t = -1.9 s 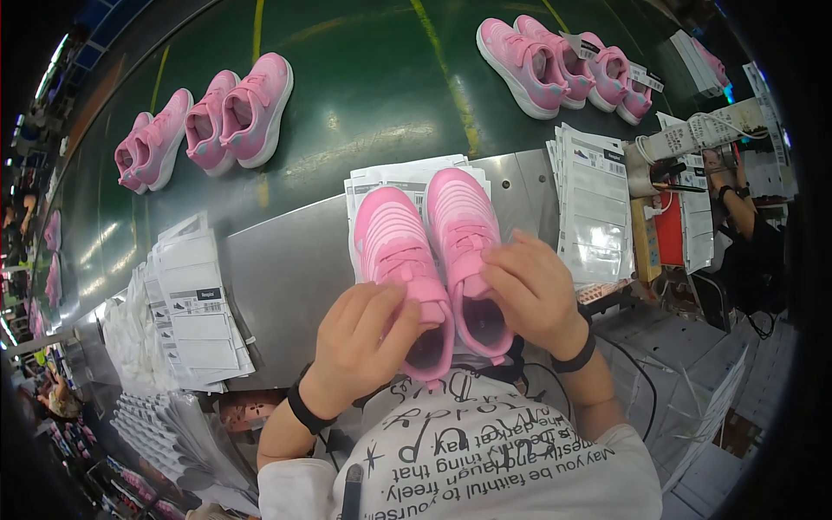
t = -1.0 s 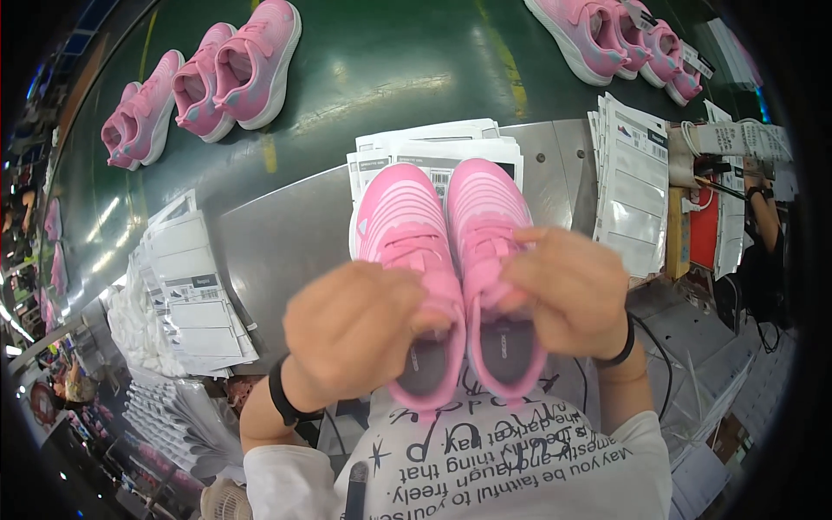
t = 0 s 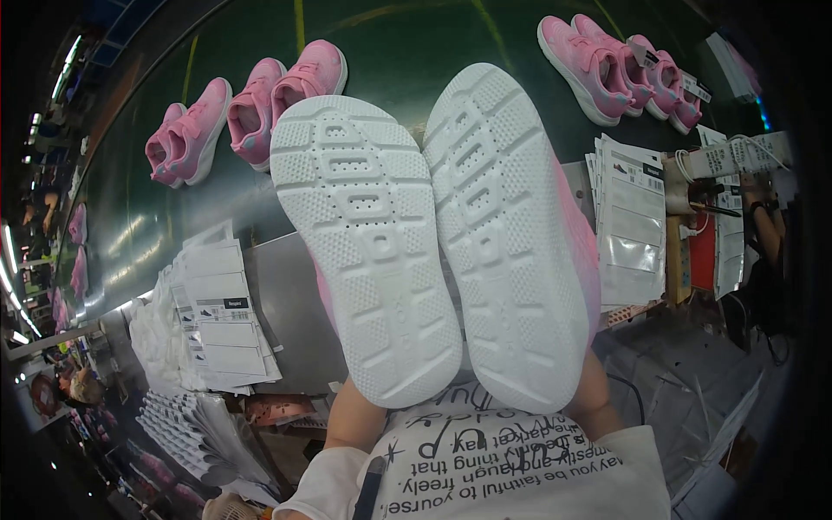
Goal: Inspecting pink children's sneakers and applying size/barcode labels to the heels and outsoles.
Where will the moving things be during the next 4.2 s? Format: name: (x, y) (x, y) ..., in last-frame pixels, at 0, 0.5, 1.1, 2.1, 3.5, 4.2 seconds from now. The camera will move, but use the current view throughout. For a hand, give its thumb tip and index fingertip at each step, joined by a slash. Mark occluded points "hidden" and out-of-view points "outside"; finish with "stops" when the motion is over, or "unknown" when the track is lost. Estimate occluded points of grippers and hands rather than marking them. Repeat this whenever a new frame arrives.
pink children's sneaker: (367, 247) (422, 101) (486, 87) stops
pink children's sneaker: (514, 240) (496, 79) (559, 77) stops
barcode label sticker: hidden (459, 267) (459, 267) (450, 307) (437, 376) (630, 65)
left hand: (420, 254)/(399, 188) (410, 143)/(397, 105) (413, 296)/(391, 280) (405, 294)/(399, 291) (379, 357)/(372, 354) (363, 321)/(370, 319)
right hand: (579, 221)/(577, 157) (514, 149)/(515, 118) (502, 275)/(506, 245) (502, 266)/(496, 243) (480, 315)/(478, 284) (563, 67)/(621, 60)

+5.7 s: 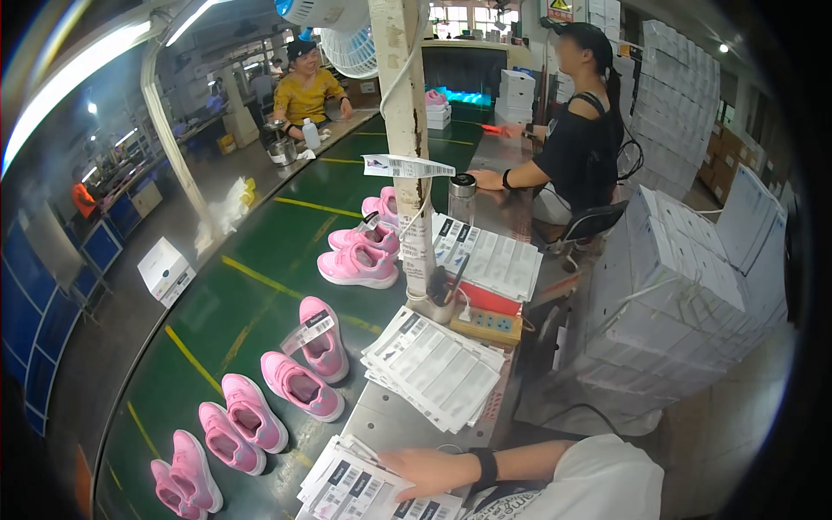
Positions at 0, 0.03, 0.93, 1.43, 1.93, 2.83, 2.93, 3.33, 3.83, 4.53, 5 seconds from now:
pink children's sneaker: (230, 439) (230, 439) (230, 439) (230, 439) (230, 439) (221, 437) (234, 488) (315, 504) (298, 514) (295, 493) outside
pink children's sneaker: (255, 413) (255, 413) (255, 413) (255, 413) (255, 413) (287, 436) (321, 452) (393, 468) (408, 479) (378, 482) (396, 483)
left hand: outside outside outside outside/(309, 519) (284, 459)/(238, 435) (276, 449)/(275, 449) (332, 497)/(313, 492) outside (338, 498)/(326, 495) (339, 497)/(335, 500) outside/(359, 501)
right hand: (398, 498)/(379, 455) (400, 499)/(382, 457) (428, 463)/(406, 445) (421, 459)/(406, 449) (426, 458)/(407, 449) (440, 470)/(419, 443) (435, 475)/(411, 434) (416, 490)/(388, 457) (355, 465)/(354, 462) (362, 474)/(361, 473) (434, 483)/(400, 472)

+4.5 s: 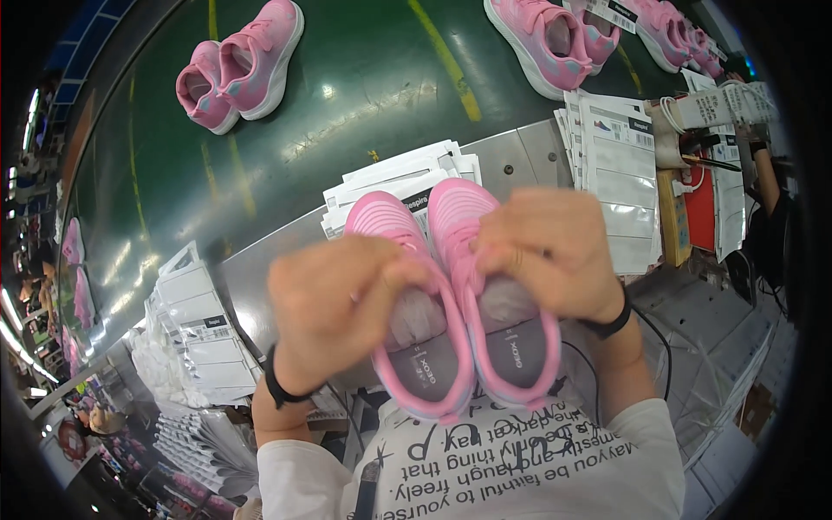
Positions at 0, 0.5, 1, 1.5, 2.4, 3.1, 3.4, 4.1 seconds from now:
pink children's sneaker: (410, 305) (398, 330) (380, 364) hidden (376, 82) (391, 76) stops
pink children's sneaker: (494, 292) (486, 313) (498, 373) (568, 451) (453, 61) (479, 60) stops
left hand: (413, 268)/(401, 267) (426, 336)/(421, 279) (389, 324)/(379, 236) (288, 407)/(150, 325) (381, 127)/(372, 94) (359, 265)/(349, 269) (372, 270)/(352, 269) (363, 269)/(351, 263)
right hand: (484, 258)/(482, 254) (513, 320)/(505, 280) (515, 306)/(480, 245) (626, 324)/(647, 204) (463, 100)/(468, 68) (431, 211)/(451, 207) (429, 210)/(449, 204) (425, 204)/(458, 205)

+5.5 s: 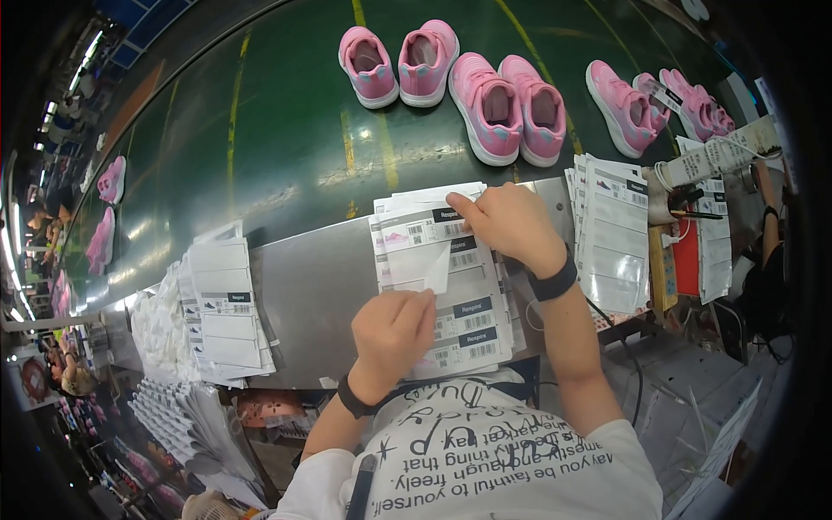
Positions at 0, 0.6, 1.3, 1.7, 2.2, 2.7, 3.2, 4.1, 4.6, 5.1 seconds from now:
pink children's sneaker: (368, 66) (368, 66) (384, 49) (444, 193) (412, 260) (399, 247) (402, 228) (358, 203) (354, 144) (342, 119)
pink children's sneaker: (428, 62) (428, 62) (449, 54) (529, 223) (477, 256) (468, 249) (451, 229) (483, 200) (460, 132) (433, 116)
barcode label sticker: (442, 266) (448, 269) (576, 86) stops
left hand: (424, 298)/(427, 296) (388, 305)/(384, 289) (438, 100)/(428, 71) (458, 305)/(457, 268) (421, 307)/(415, 277) (419, 223)/(417, 219) (413, 269)/(412, 259) (316, 315)/(291, 242) (327, 182)/(322, 153) (385, 249)/(374, 249)
right hand: (453, 200)/(487, 226) (494, 228)/(494, 229) (543, 159)/(574, 119) (510, 340)/(536, 233) (490, 301)/(502, 270) (470, 211)/(478, 218) (476, 256)/(486, 237) (528, 253)/(529, 193) (488, 174)/(483, 136) (441, 309)/(444, 277)

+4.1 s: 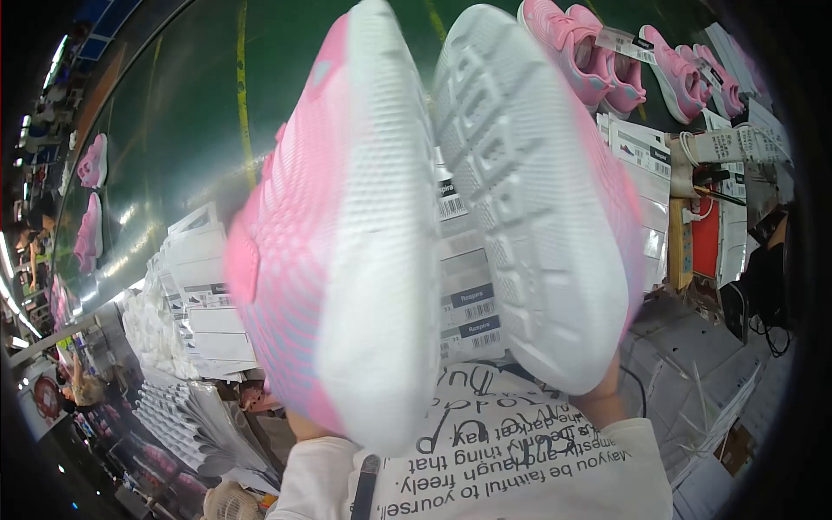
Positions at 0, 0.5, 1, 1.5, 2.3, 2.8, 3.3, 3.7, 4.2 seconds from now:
pink children's sneaker: (345, 234) (333, 108) (311, 73) stops
pink children's sneaker: (539, 201) (481, 87) (530, 82) stops
barcode label sticker: hidden hidden (421, 204) (414, 205) (434, 194) (436, 197) (440, 204) (437, 209) (444, 237)
left hand: (306, 337)/(263, 248) (305, 152)/(298, 117) (381, 222)/(369, 222) (372, 220)/(366, 219) (391, 210)/(386, 211) (391, 209)/(377, 212) (396, 215)/(385, 221) (397, 225)/(389, 233) (441, 268)/(434, 268)
right hand: (560, 241)/(561, 165) (508, 136)/(498, 88) (449, 288)/(451, 253) (448, 289)/(449, 254) (459, 281)/(463, 243) (459, 290)/(459, 248) (472, 298)/(475, 259) (468, 298)/(471, 261) (460, 305)/(461, 258)

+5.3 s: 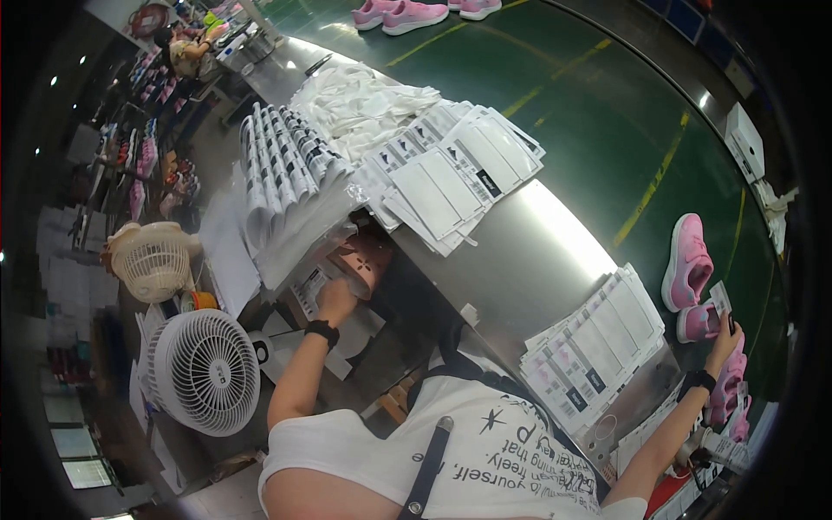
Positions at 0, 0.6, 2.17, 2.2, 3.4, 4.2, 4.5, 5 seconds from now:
barcode label sticker: (722, 303) (725, 313) (726, 331) (726, 331) (728, 339) (738, 341) stops
white earbud case: hidden hidden hidden hidden (353, 284) (445, 323) (565, 374) (578, 354)
left hand: (356, 296)/(351, 292) (372, 261)/(368, 250) (367, 270)/(354, 264) (367, 270)/(353, 263) (353, 261)/(354, 269) (435, 342)/(459, 308) (550, 395)/(583, 352) (562, 379)/(597, 337)
right hand: (728, 312)/(730, 319) (728, 337)/(745, 347) (704, 338)/(713, 335) (704, 338)/(712, 335) (700, 343)/(708, 340) (570, 376)/(586, 342) (553, 395)/(573, 352) (575, 384)/(597, 343)

